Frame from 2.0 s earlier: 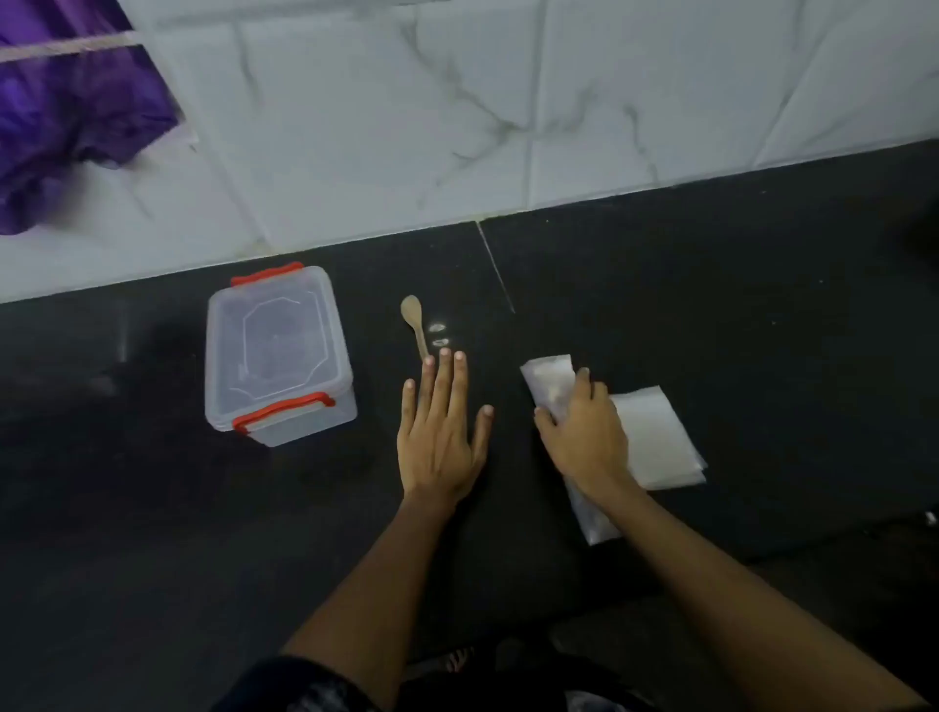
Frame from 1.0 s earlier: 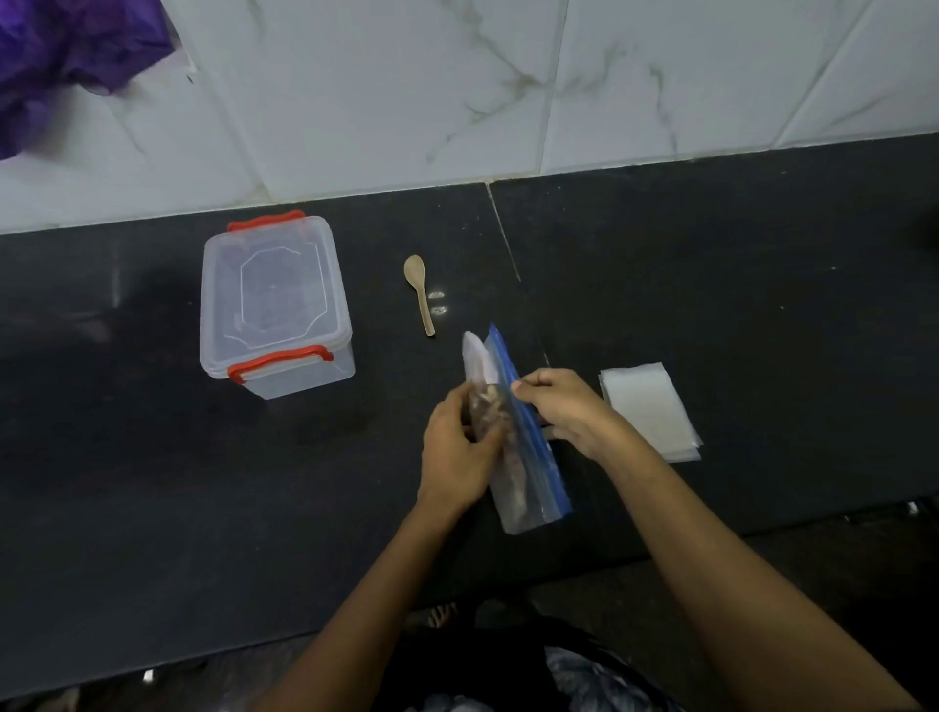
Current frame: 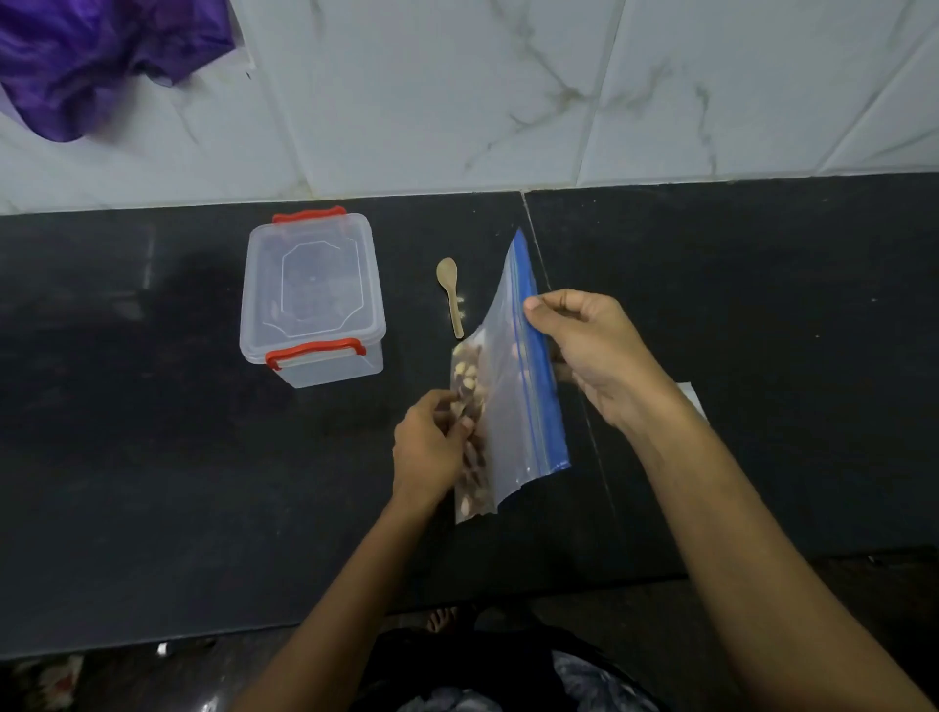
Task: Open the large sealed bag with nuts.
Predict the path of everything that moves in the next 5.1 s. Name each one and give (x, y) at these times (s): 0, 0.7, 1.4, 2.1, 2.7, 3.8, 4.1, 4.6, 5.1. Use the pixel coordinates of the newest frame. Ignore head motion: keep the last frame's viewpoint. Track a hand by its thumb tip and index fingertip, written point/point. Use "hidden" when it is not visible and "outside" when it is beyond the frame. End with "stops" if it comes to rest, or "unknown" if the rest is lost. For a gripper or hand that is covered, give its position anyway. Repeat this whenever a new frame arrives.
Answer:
clear zip bag of nuts with blue seal: (506, 393) (490, 393) (517, 415) (514, 396) (524, 394) (515, 340) (507, 354) (504, 353) (460, 367)
left hand: (467, 417)/(460, 391) (492, 334)/(487, 313) (501, 292)/(505, 296) (501, 276)/(488, 289) (518, 305)/(508, 317) (525, 368)/(494, 294) (533, 370)/(473, 285) (490, 386)/(493, 297) (378, 323)/(422, 317)
right hand: (524, 300)/(515, 303) (488, 312)/(478, 325) (519, 285)/(524, 327) (517, 272)/(510, 301) (511, 305)/(529, 273) (529, 365)/(538, 293) (528, 370)/(530, 307) (515, 391)/(510, 366) (539, 334)/(515, 319)

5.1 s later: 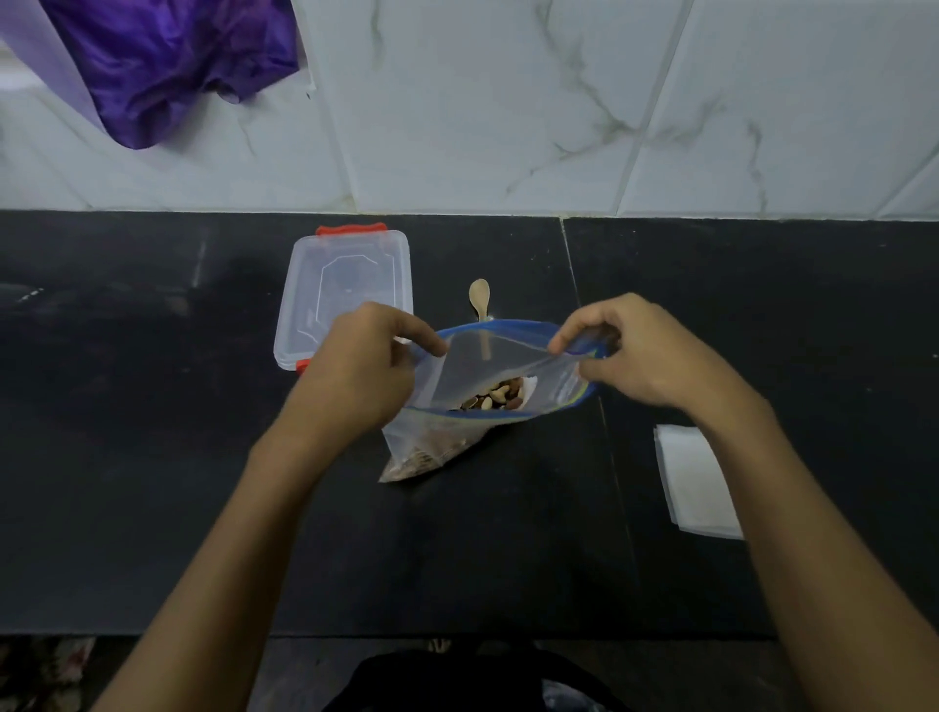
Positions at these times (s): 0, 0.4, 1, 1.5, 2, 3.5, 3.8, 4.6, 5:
clear zip bag of nuts with blue seal: (484, 393) (495, 418) (508, 453) (505, 453) (515, 446) (509, 448) (512, 459) (513, 449) (511, 445)
left hand: (407, 342)/(450, 339) (450, 353)/(455, 393) (413, 413)/(400, 441) (398, 409)/(409, 428) (407, 396)/(433, 420) (427, 457)/(443, 424) (422, 416)/(416, 419) (436, 373)/(435, 411) (418, 393)/(436, 403)
right hand: (568, 366)/(544, 349) (559, 347)/(571, 397) (607, 417)/(590, 411) (586, 447)/(578, 377) (599, 449)/(584, 373) (597, 496)/(595, 406) (596, 425)/(578, 422) (551, 382)/(536, 393) (559, 402)/(563, 414)

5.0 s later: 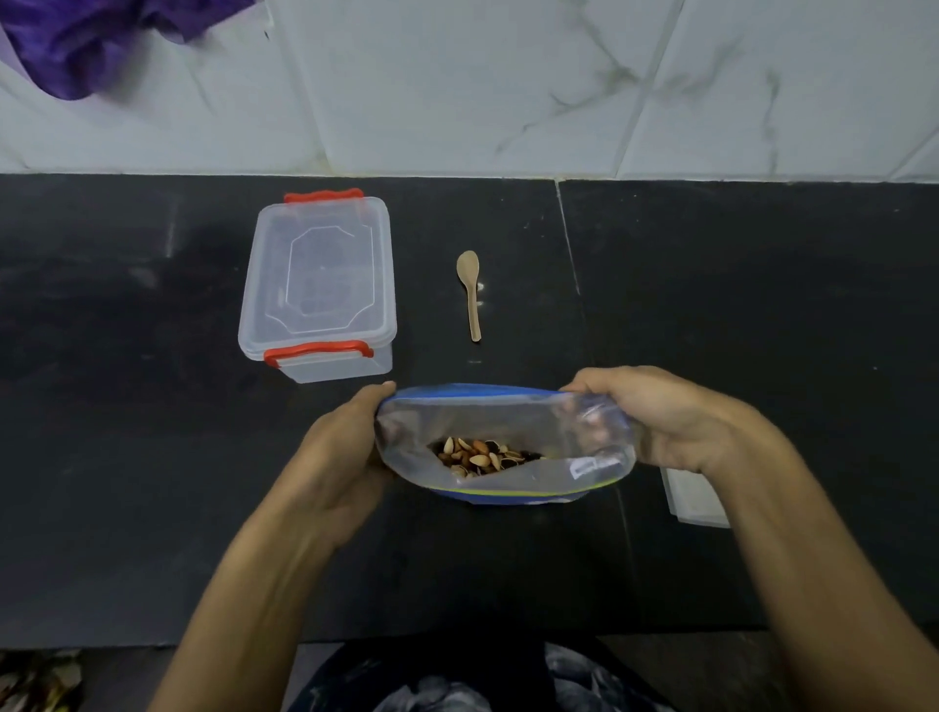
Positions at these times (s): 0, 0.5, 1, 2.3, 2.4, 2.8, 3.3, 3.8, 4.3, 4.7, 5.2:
clear zip bag of nuts with blue seal: (503, 445) (500, 441) (501, 446) (515, 447) (516, 450) (511, 450) (504, 454) (491, 448) (495, 468) (503, 462) (512, 436)
left hand: (401, 387)/(421, 396) (412, 363)/(448, 396) (411, 399)/(406, 412) (438, 441)/(433, 447) (442, 449)/(442, 445) (415, 460)/(426, 445) (405, 440)/(440, 428) (405, 394)/(411, 402) (430, 422)/(432, 423) (445, 410)/(482, 411) (429, 424)/(421, 426)
right hand: (556, 397)/(561, 413) (555, 399)/(521, 406) (608, 408)/(589, 434) (605, 435)/(601, 433) (601, 442)/(598, 435) (597, 453)/(584, 437) (582, 452)/(559, 430) (577, 407)/(565, 406) (574, 395)/(561, 422) (559, 395)/(537, 413) (574, 414)/(589, 390)

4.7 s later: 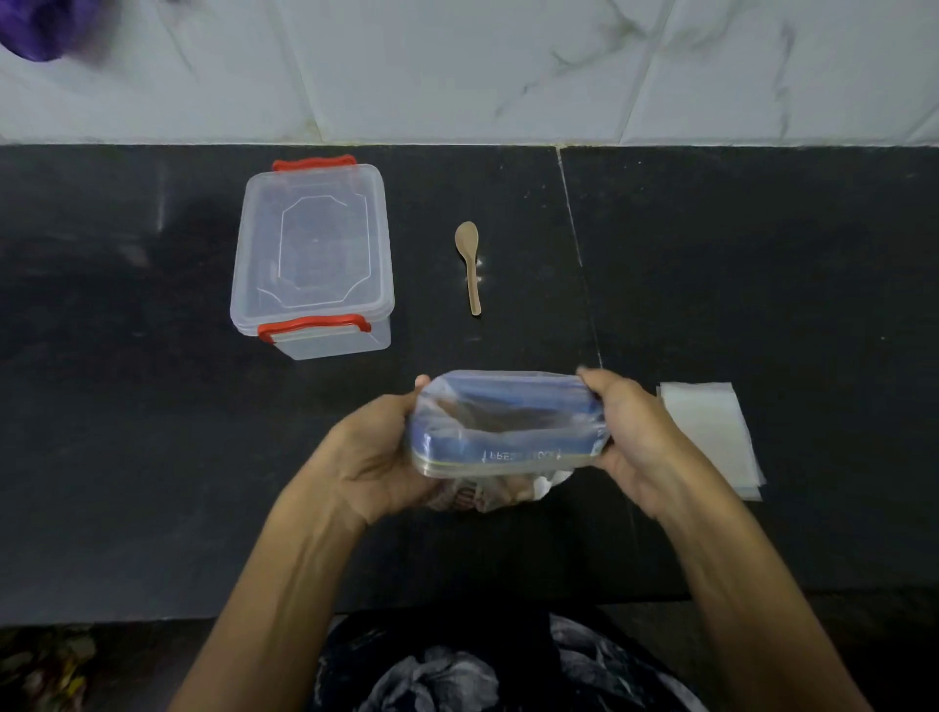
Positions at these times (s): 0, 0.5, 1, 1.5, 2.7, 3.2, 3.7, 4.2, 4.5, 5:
clear zip bag of nuts with blue seal: (506, 436) (515, 410) (519, 413) (509, 399) (505, 397) (498, 395) (500, 398) (496, 419) (501, 416) (495, 424)
left hand: (446, 384)/(484, 385) (430, 399)/(421, 401) (449, 413)/(451, 415) (425, 386)/(434, 362) (431, 399)/(432, 368) (414, 401)/(409, 378) (455, 451)/(434, 381) (411, 370)/(422, 385) (416, 378)/(444, 377) (432, 359)/(449, 393)
right hand: (563, 368)/(540, 386) (579, 387)/(593, 362) (588, 409)/(586, 392) (591, 395)/(583, 371) (575, 398)/(564, 385) (574, 404)/(555, 378) (571, 417)/(559, 384) (564, 382)/(559, 382) (569, 387)/(548, 392) (555, 367)/(530, 381)

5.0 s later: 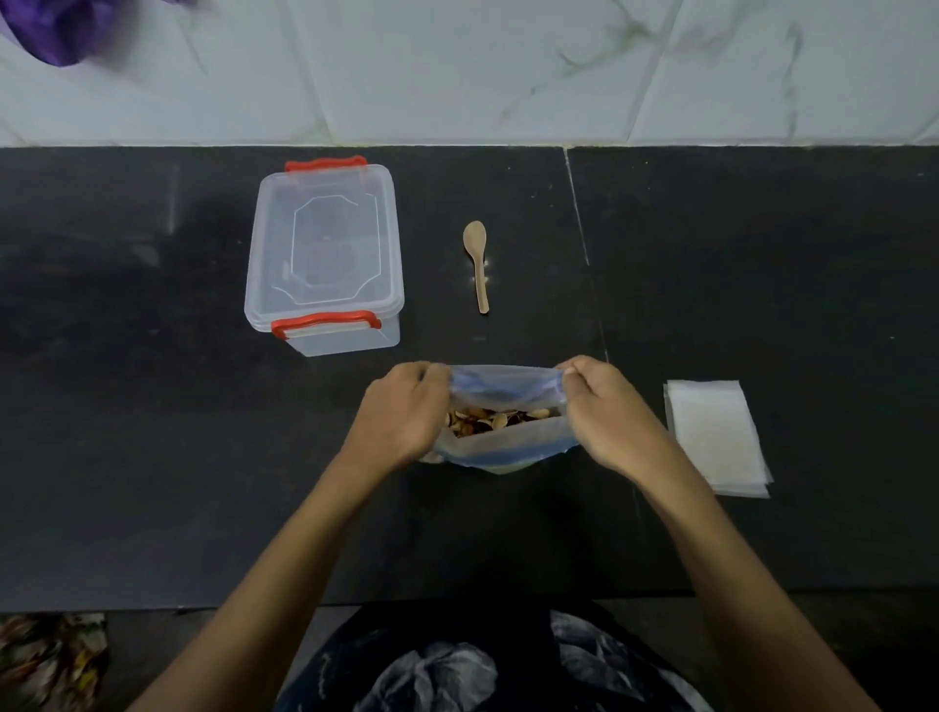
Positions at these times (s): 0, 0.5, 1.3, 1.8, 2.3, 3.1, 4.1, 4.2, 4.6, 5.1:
clear zip bag of nuts with blue seal: (503, 418) (496, 437) (488, 424) (488, 419) (496, 435) (495, 424) (498, 426) (501, 427) (491, 418) (492, 415)
left hand: (441, 354)/(458, 388) (459, 392)/(420, 381) (424, 431)/(418, 422) (435, 403)/(450, 395) (442, 384)/(442, 432) (426, 351)/(436, 374) (445, 446)/(431, 412) (452, 451)/(432, 413) (448, 424)/(422, 407) (470, 479)/(458, 442)
right hand: (562, 363)/(538, 377) (532, 368)/(528, 396) (550, 418)/(571, 422) (559, 435)/(542, 427) (564, 412)/(545, 432) (565, 358)/(544, 371) (569, 436)/(549, 422) (566, 430)/(544, 419) (532, 427)/(556, 391) (558, 433)/(544, 401)

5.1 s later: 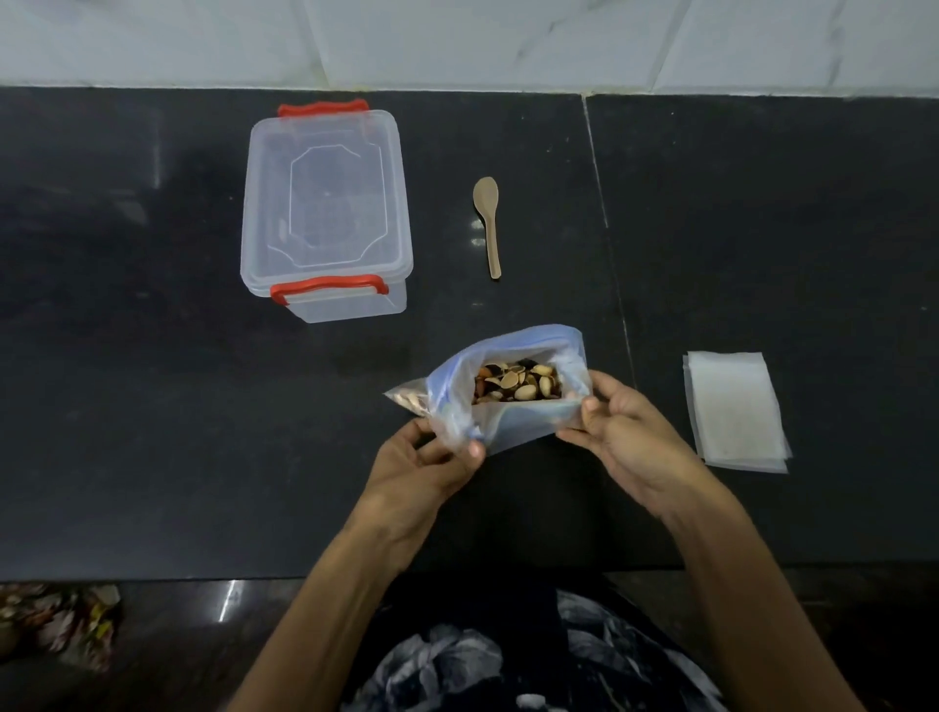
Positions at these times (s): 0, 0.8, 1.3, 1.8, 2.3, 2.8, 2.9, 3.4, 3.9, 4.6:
clear zip bag of nuts with blue seal: (506, 388) (506, 390) (516, 399) (518, 417) (518, 419) (512, 414) (510, 412) (505, 404) (513, 405) (563, 391)
left hand: (486, 455)/(471, 415) (428, 408)/(459, 412) (453, 351)/(462, 360) (446, 340)/(422, 374) (423, 408)/(456, 422) (453, 413)/(438, 438) (451, 417)/(449, 432) (464, 420)/(460, 435) (446, 418)/(477, 447) (493, 399)/(504, 415)
right hand: (575, 407)/(560, 372) (582, 394)/(567, 371) (568, 341)/(558, 342) (582, 345)/(571, 344) (592, 407)/(576, 417) (561, 424)/(600, 388) (563, 430)/(606, 381) (563, 425)/(563, 432) (582, 423)/(556, 429) (639, 351)/(624, 336)

